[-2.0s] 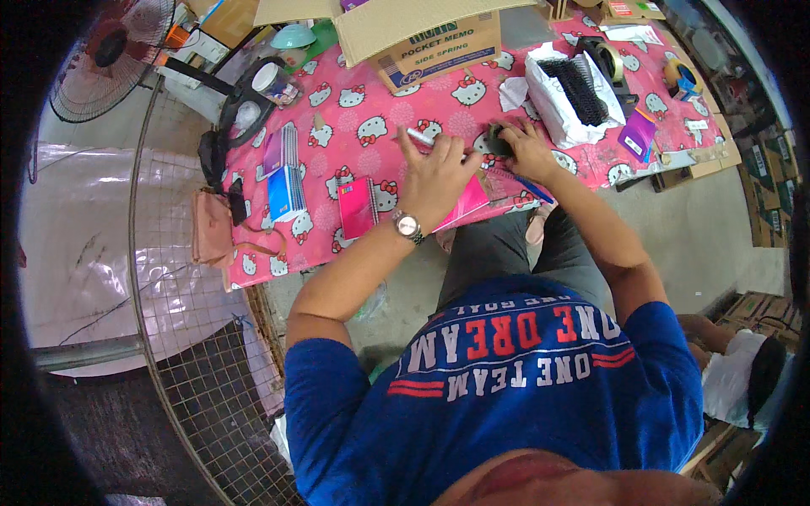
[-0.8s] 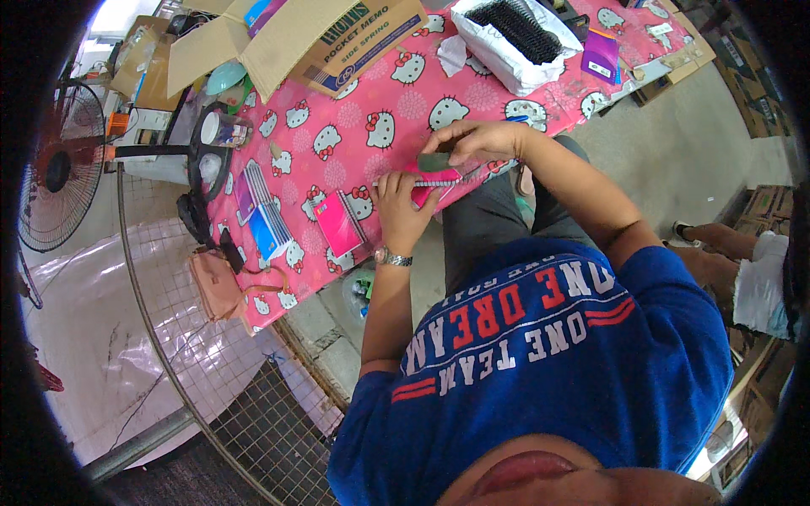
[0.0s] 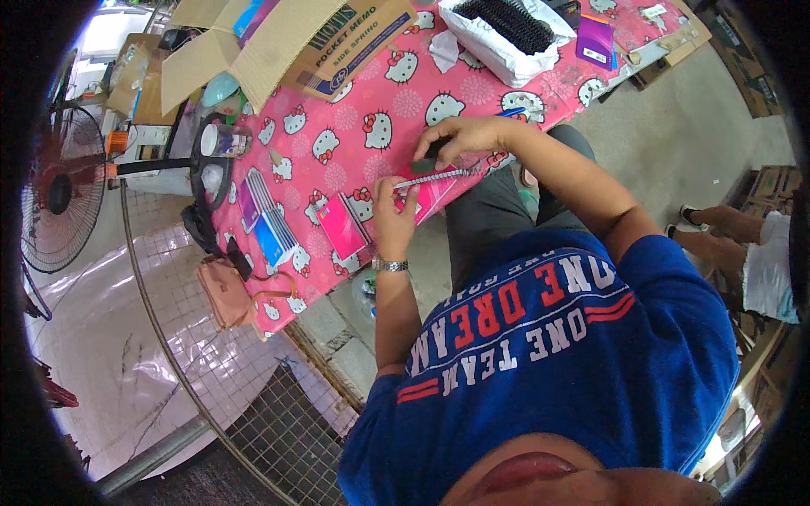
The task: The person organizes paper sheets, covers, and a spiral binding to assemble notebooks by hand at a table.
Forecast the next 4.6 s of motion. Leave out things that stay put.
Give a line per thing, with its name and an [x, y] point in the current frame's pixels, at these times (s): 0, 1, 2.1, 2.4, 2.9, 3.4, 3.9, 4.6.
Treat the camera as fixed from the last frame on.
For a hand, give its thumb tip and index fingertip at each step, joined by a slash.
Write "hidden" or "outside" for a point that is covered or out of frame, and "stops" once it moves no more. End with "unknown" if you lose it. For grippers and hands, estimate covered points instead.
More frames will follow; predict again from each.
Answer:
pink spiral notebook: [428, 180] [434, 168] [424, 162] [423, 164] [424, 161] [423, 154] stops
dark gray stone: [428, 159] [423, 150] [481, 99] stops
blue-handled pliers: [509, 114] [509, 114] [509, 114] [509, 114] [510, 137] [434, 216] [438, 200] [440, 199]
left hand: [416, 189]/[403, 182] [419, 179]/[404, 169] [398, 183]/[395, 176] [400, 182]/[394, 174] [407, 183]/[397, 171] [406, 192]/[399, 177] stops
right hand: [443, 170]/[419, 167] [432, 158]/[417, 153] [488, 150]/[476, 110] [489, 157]/[478, 118] [483, 155]/[486, 129] [441, 210]/[423, 178] [447, 206]/[436, 177] [450, 204]/[433, 175]

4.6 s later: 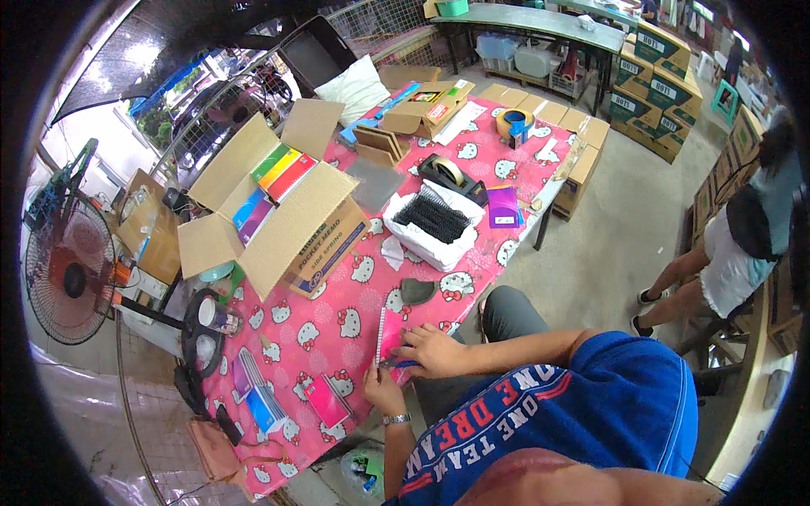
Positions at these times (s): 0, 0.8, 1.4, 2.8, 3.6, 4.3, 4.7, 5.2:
pink spiral notebook: [390, 336] [389, 337] [388, 348] [381, 347] [380, 346] [373, 341] [489, 316] [641, 385]
blue-handled pliers: [399, 363] [403, 355] [419, 320] stops
left hand: [382, 367]/[375, 357] [381, 362]/[373, 356] [370, 367]/[366, 362] [373, 370]/[363, 362] [370, 370]/[362, 363] [364, 366]/[361, 365] [393, 372]/[376, 352] [479, 491]/[515, 429]
right hand: [413, 372]/[395, 351] [410, 361]/[403, 348] [427, 329]/[409, 314] [428, 327]/[411, 306] [425, 327]/[411, 306] [425, 326]/[415, 304] [431, 305]/[419, 287] [422, 327]/[413, 305]

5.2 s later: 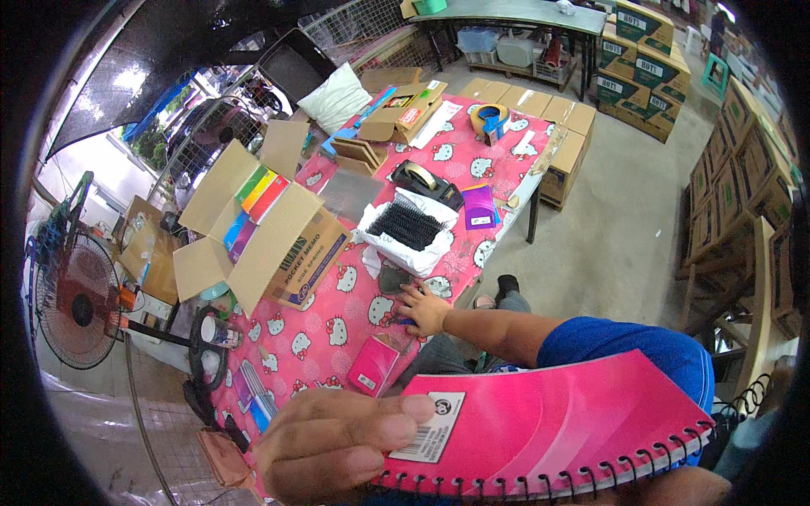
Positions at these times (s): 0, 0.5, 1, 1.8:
pink spiral notebook: [538, 428] [530, 334] [519, 273] [524, 283]
left hand: [354, 492]/[363, 447] [427, 382]/[396, 348] [487, 280]/[482, 275] [508, 278]/[502, 272]

